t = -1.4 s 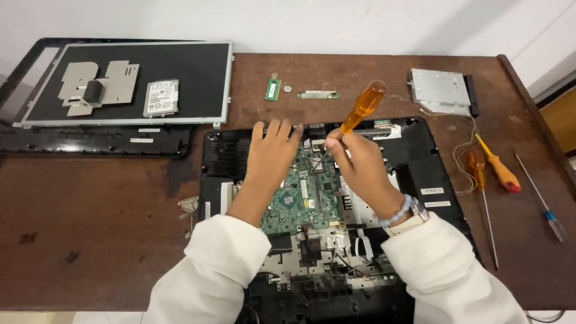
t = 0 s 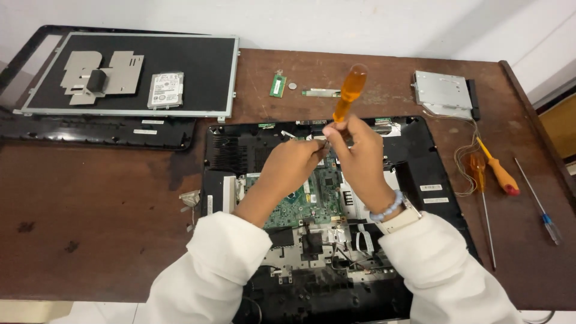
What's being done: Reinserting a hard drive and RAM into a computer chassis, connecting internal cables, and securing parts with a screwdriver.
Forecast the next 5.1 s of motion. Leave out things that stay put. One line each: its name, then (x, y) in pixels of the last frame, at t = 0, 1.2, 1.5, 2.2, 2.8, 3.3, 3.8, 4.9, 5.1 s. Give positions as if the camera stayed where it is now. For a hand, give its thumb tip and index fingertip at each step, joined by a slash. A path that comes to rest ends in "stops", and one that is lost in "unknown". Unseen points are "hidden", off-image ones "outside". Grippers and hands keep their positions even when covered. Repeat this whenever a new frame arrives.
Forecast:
amber-handled screwdriver: (341, 113) (341, 114) (285, 145) (298, 192) (309, 211) stops
left hand: (319, 153)/(320, 158) (322, 153)/(321, 160) (300, 130)/(306, 142) (289, 158)/(296, 148) (319, 165)/(316, 168) (307, 141)/(311, 146) (318, 157)/(314, 157) (311, 157)/(308, 144) (311, 157)/(308, 144)
right hand: (327, 128)/(332, 130) (319, 133)/(332, 136) (333, 169)/(337, 161) (343, 182)/(345, 182) (339, 175)/(340, 173) (335, 166)/(334, 166) (331, 165)/(331, 167) (328, 166)/(329, 172) (327, 167)/(328, 173)

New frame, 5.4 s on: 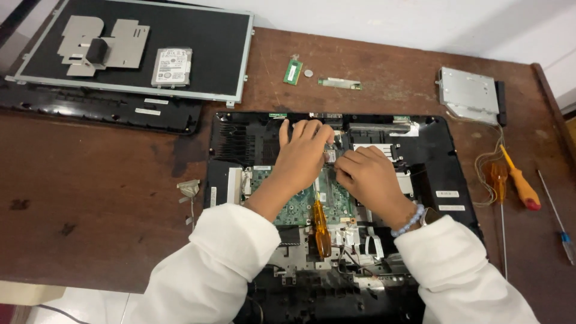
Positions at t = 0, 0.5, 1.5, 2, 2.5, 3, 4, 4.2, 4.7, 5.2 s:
left hand: (324, 153)/(328, 144) (324, 150)/(325, 145) (318, 148)/(316, 146) (318, 147)/(317, 144) (322, 146)/(320, 144) (322, 150)/(316, 147) (322, 151)/(321, 147) (323, 152)/(320, 148) (321, 150)/(320, 146) (320, 150)/(316, 149)
right hand: (338, 165)/(340, 171) (343, 162)/(345, 148) (343, 166)/(335, 155) (348, 166)/(332, 157) (347, 167)/(331, 162) (351, 159)/(334, 155) (350, 162)/(333, 155) (350, 162)/(331, 153) (346, 164)/(329, 158) (343, 164)/(330, 157)

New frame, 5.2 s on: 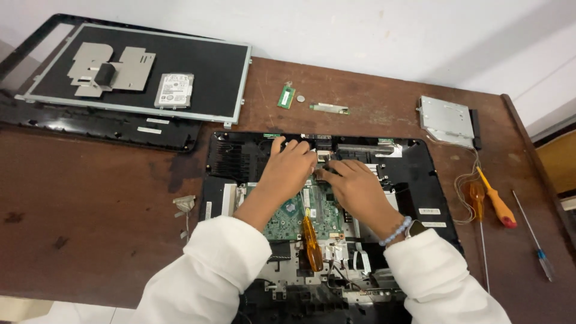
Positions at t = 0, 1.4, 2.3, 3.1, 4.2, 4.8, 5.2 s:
amber-handled screwdriver: (307, 223) (307, 223) (307, 223) (307, 223) (307, 223) (302, 228) (294, 234)
left hand: (311, 168)/(308, 168) (312, 165)/(302, 169) (314, 166)/(300, 169) (306, 161)/(305, 165) (292, 153)/(292, 154) (267, 110)/(268, 111) (279, 105)/(267, 99)
right hand: (333, 181)/(320, 174) (337, 173)/(323, 167) (336, 173)/(323, 170) (330, 174)/(320, 176) (327, 177)/(318, 170) (316, 237)/(294, 236) (292, 246)/(283, 237)

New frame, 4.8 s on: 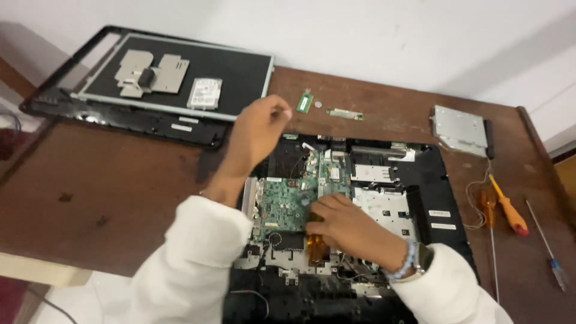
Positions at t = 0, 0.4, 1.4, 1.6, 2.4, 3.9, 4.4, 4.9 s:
amber-handled screwdriver: (316, 223) (308, 228) (378, 167) (340, 186) (338, 187) (341, 188) stops
green RAM module: (305, 102) (305, 102) (288, 157) (300, 178) (318, 201) (328, 202) stops
left hand: (289, 112)/(290, 113) (299, 110)/(287, 105) (285, 160)/(277, 150) (296, 181)/(292, 168) (316, 197)/(314, 186) (326, 198)/(317, 179) (324, 194)/(317, 183) (310, 187)/(309, 182)
right hand: (329, 233)/(308, 231) (306, 240)/(297, 231) (346, 177)/(361, 161) (331, 206)/(340, 199) (335, 204)/(339, 199) (338, 203)/(343, 198) (337, 202)/(343, 198) (331, 191)/(338, 193)

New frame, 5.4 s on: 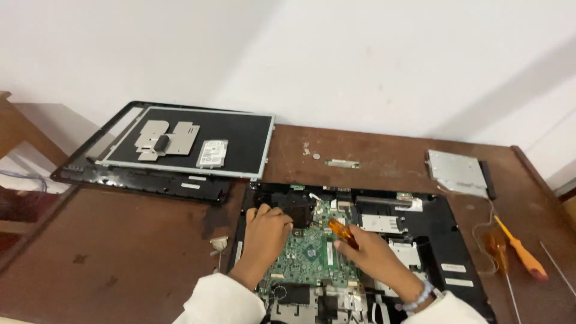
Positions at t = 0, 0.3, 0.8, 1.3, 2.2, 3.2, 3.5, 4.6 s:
amber-handled screwdriver: (347, 237) (348, 236) (350, 236) (420, 204) (423, 215) stops
silver coin cell battery: (316, 156) (316, 156) (316, 156) (316, 156) hidden (304, 241) (309, 243) (303, 244)
left hand: (291, 223)/(291, 226) (288, 223)/(292, 220) (292, 222)/(297, 219) (325, 256)/(319, 239) (316, 156)/(315, 160) (307, 235)/(305, 238) (309, 239)/(303, 240) (306, 242)/(301, 241)
right hand: (335, 244)/(347, 250) (338, 242)/(343, 241) (339, 240)/(346, 241) (424, 191)/(413, 193) (443, 198)/(424, 206) stops

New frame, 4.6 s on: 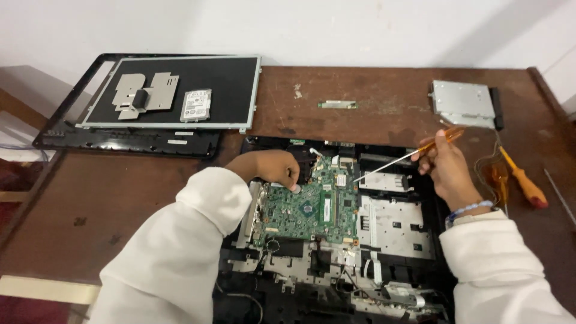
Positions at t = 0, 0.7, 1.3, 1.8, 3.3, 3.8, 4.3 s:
amber-handled screwdriver: (415, 153) (416, 154) (417, 153) (421, 155) hidden hidden (431, 156)
long narrow circuit board: (337, 104) (337, 104) (337, 104) (346, 105) hidden hidden (304, 284)
left hand: (298, 188)/(293, 187) (324, 209)/(345, 154) (335, 200)/(346, 152) (342, 114)/(341, 89) (282, 272)/(283, 292) (288, 269)/(286, 285) (291, 280)/(296, 278)

